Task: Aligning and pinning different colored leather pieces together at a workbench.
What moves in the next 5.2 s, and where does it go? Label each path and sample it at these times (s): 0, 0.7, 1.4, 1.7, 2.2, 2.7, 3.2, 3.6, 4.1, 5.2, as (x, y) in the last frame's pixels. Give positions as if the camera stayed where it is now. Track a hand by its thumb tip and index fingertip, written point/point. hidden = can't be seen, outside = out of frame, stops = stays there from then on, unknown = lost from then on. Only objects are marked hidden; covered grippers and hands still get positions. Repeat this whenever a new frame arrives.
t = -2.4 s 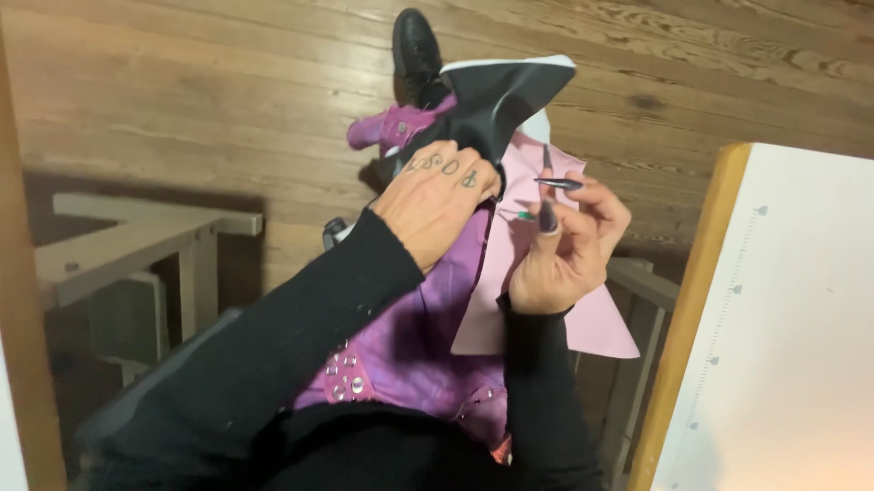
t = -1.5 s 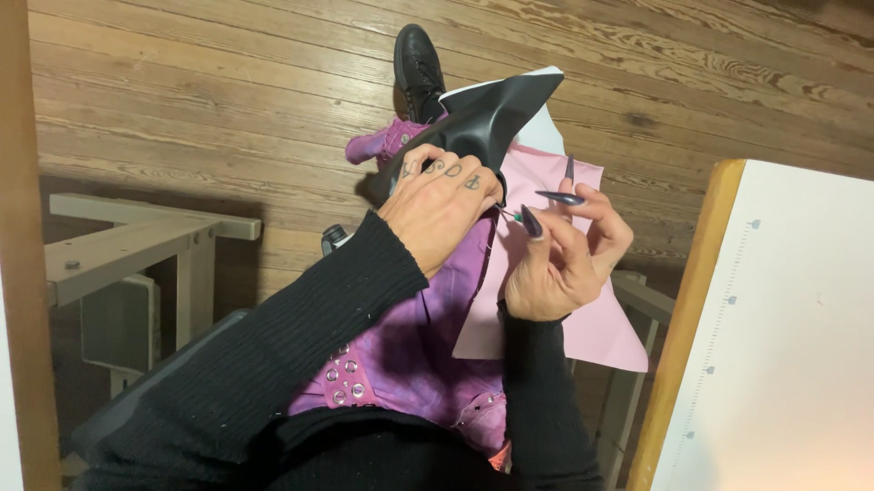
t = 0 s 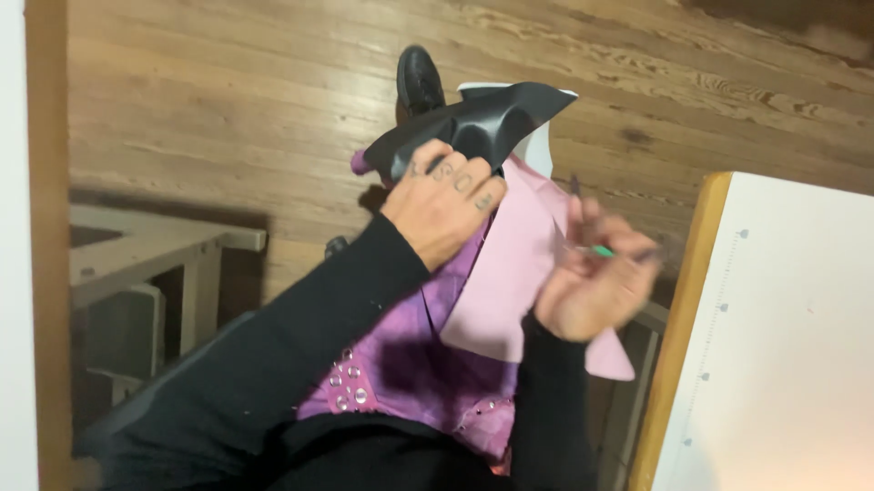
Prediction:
black, pink and white leather patchwork piece: (508, 184) (569, 202) (521, 209) (528, 242) (560, 193) (512, 218) (560, 227) (575, 228) (595, 280) hidden
green seam ripper: (601, 251) (605, 268) (570, 282) (647, 281) (568, 258) (584, 263) (595, 293) (606, 321) hidden (619, 468)
left hand: (504, 196)/(493, 187) (542, 262)/(535, 201) (480, 98)/(478, 85) (535, 168)/(540, 99) (495, 155)/(497, 138) (488, 211)/(498, 197) (558, 189)/(545, 183) (617, 170)/(593, 148) outside unknown
right hand: (633, 242)/(610, 242) (639, 260)/(611, 259) (612, 270)/(576, 268) (679, 269)/(643, 263) (602, 251)/(576, 241) (613, 264)/(594, 251) (611, 329)/(585, 329) (523, 294)/(593, 283) (671, 234)/(765, 297) (733, 381)/(754, 427)

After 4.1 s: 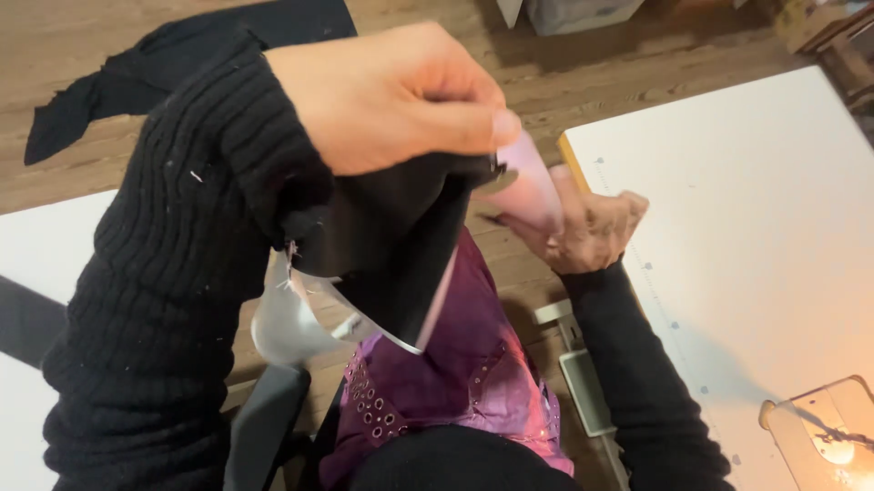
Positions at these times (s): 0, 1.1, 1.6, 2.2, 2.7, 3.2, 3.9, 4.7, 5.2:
black, pink and white leather patchwork piece: (403, 232) hidden (480, 224) (463, 285) (440, 303) (421, 303) (418, 315) (422, 321) (425, 317)
green seam ripper: hidden (527, 364) outside (465, 122) (454, 182) (443, 246) (429, 264) (438, 262) (436, 250)
right hand: (500, 205)/(543, 201) (575, 265)/(545, 267) outside/(788, 191) (457, 131)/(468, 135) (473, 153)/(458, 147) (442, 236)/(436, 230) (437, 253)/(447, 269) (421, 257)/(432, 264) (446, 247)/(450, 241)

